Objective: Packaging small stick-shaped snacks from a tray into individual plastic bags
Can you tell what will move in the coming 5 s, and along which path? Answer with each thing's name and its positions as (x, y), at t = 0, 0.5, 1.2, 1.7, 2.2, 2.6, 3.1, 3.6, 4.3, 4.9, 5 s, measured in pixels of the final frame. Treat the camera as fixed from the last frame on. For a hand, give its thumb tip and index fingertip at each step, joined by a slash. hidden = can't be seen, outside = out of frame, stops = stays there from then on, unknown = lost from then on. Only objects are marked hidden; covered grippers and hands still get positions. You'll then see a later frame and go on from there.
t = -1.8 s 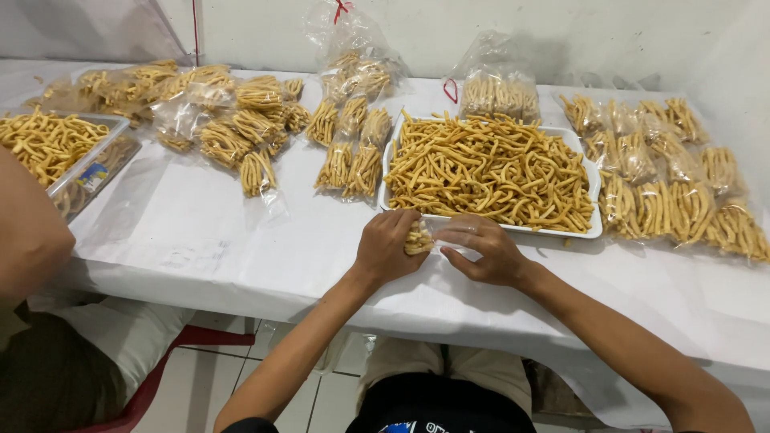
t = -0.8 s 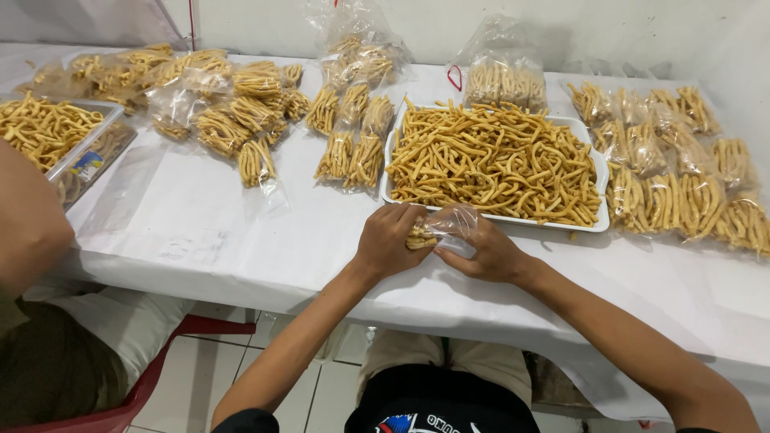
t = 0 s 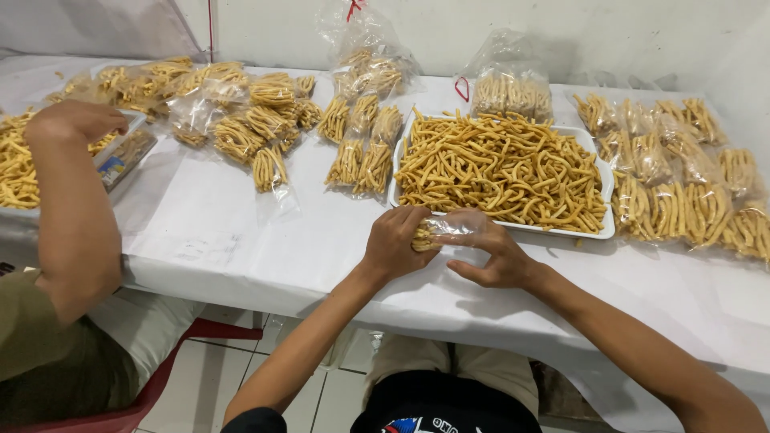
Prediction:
clear plastic bag of snack sticks: (433, 233) (432, 233) (433, 219) (436, 225) (442, 221) (440, 224) (439, 227) (439, 225) (443, 221) stops
left hand: (442, 243)/(430, 218) (439, 240)/(428, 217) (440, 234)/(419, 205) (431, 238)/(422, 208) (436, 238)/(429, 207) (432, 242)/(425, 212) (431, 244)/(426, 215) (431, 241)/(426, 213) (445, 241)/(430, 204) (441, 235)/(426, 209) (441, 234)/(426, 209)
right hand: (449, 264)/(438, 240) (433, 274)/(426, 240) (537, 182)/(554, 152) (547, 169)/(549, 160) (546, 170)/(546, 158) (528, 187)/(533, 160) (512, 172)/(511, 164) (538, 157)/(530, 152) (524, 143)/(522, 139) (497, 168)/(492, 162) (491, 173)/(488, 166)

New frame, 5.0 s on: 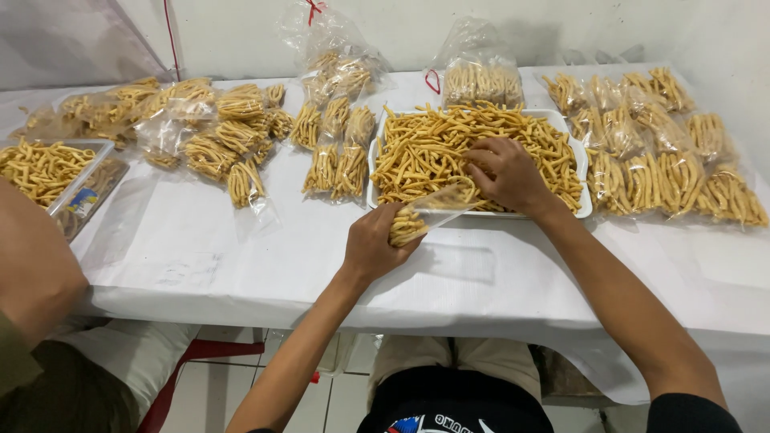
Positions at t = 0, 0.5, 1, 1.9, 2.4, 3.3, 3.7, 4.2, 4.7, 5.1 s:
long yellow snack stick: hidden (485, 258) (481, 263) (463, 184) (451, 192) hidden hidden hidden hidden hidden
left hand: (423, 233)/(404, 209) (421, 234)/(403, 210) (409, 228)/(395, 204) (404, 227)/(408, 194) (406, 219)/(396, 208) (421, 232)/(409, 213) stops
right hand: (467, 165)/(463, 158) (477, 164)/(466, 162) (489, 274)/(485, 264) (484, 184)/(467, 169) (473, 193)/(470, 180) (450, 217)/(446, 212) (437, 221)/(437, 226) (436, 225)/(434, 227) (446, 220)/(425, 232) (437, 227)/(436, 224)

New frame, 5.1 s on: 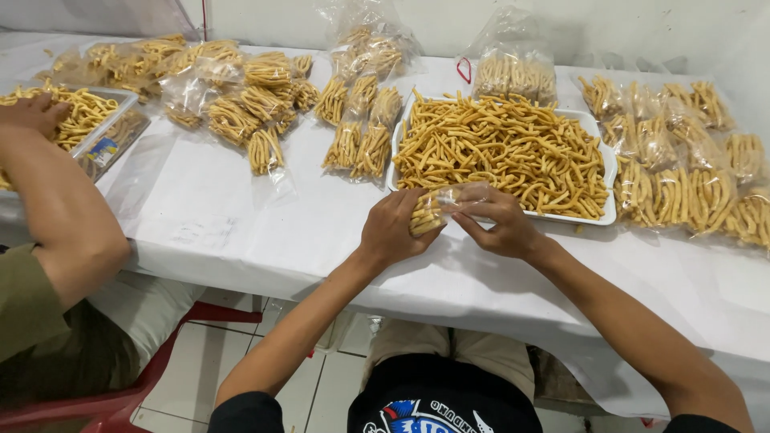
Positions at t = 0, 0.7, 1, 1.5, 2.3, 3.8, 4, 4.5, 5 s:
yellow snack stick: hidden hidden hidden hidden hidden hidden (552, 152) (455, 185) hidden
right hand: (455, 215)/(454, 212) (452, 217)/(435, 210) (455, 221)/(432, 218) (473, 206)/(460, 212) (480, 201)/(455, 204) (541, 136)/(534, 134) (554, 148)/(546, 151) (474, 191)/(468, 188) (454, 211)/(446, 211)

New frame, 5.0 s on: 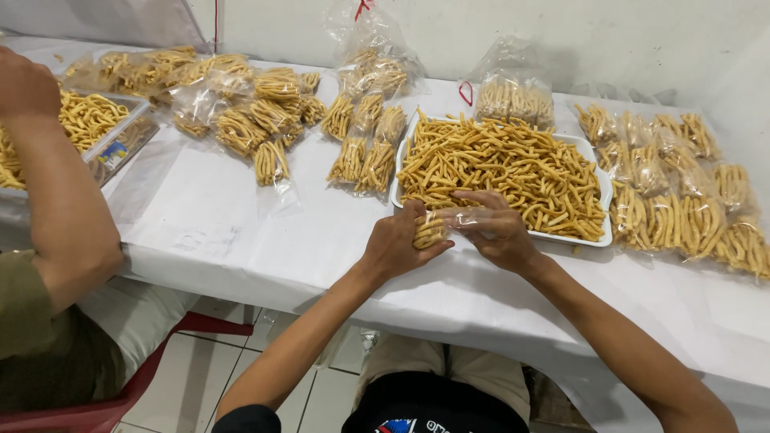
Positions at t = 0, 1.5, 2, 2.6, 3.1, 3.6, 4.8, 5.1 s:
left hand: (449, 245)/(421, 212) (451, 243)/(422, 213) (451, 249)/(426, 219) (445, 238)/(426, 204) (430, 239)/(425, 210) (441, 236)/(430, 197) (436, 230)/(428, 212) (438, 231)/(429, 196)
right hand: (459, 226)/(451, 225) (460, 223)/(456, 220) (459, 232)/(451, 236) (491, 242)/(464, 218) (472, 217)/(481, 218) (494, 190)/(510, 172) (509, 184)/(510, 175) (509, 183)/(508, 174)

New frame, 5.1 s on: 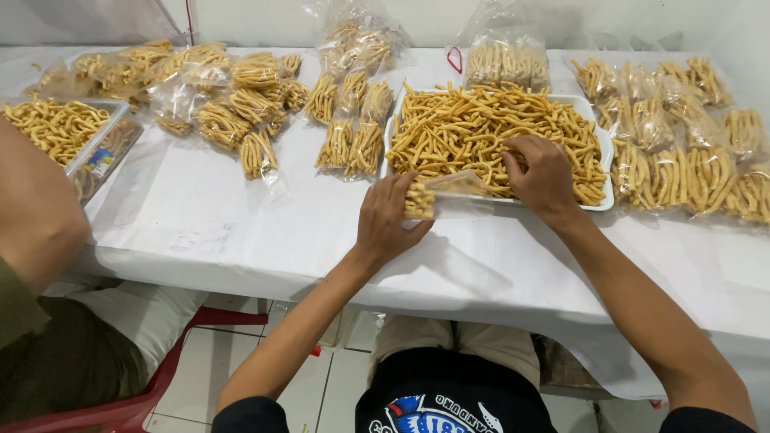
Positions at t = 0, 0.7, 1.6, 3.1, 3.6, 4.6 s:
clear plastic bag of snack sticks: (430, 197) (428, 196) (413, 177) (429, 200) (433, 204) (433, 212)
yellow snack stick: hidden hidden hidden (476, 166) (448, 188) (446, 192)
left hand: (431, 211)/(417, 176) (417, 205)/(411, 177) (415, 199)/(392, 178) (432, 211)/(413, 178) (435, 212)/(417, 178) (437, 218)/(426, 188)
right hand: (503, 154)/(501, 144) (501, 153)/(505, 141) (484, 176)/(481, 169) (492, 152)/(496, 147) (462, 185)/(468, 181) (462, 188)/(471, 185)

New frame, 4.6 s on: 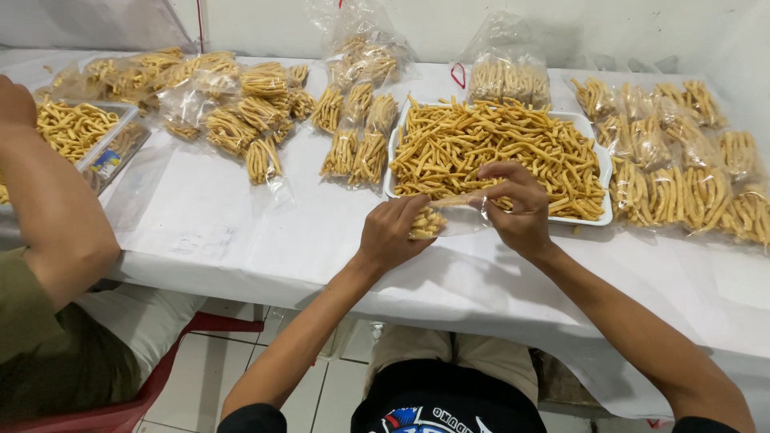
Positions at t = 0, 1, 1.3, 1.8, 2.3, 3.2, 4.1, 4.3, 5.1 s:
clear plastic bag of snack sticks: (437, 221) (432, 236) (431, 229) (425, 231) (425, 237) (431, 222) (433, 201) (433, 209) (436, 207)
left hand: (440, 228)/(430, 198) (439, 240)/(436, 214) (440, 233)/(427, 208) (439, 236)/(421, 211) (436, 241)/(424, 213) (432, 217)/(426, 200) (422, 213)/(411, 188) (425, 216)/(418, 194) (432, 222)/(419, 195)
right hand: (466, 199)/(475, 196) (448, 226)/(438, 226) (476, 233)/(442, 207) (453, 256)/(444, 226) (452, 249)/(445, 238) (437, 254)/(451, 229) (543, 164)/(549, 156) (548, 169)/(549, 155) (537, 160)/(544, 157)

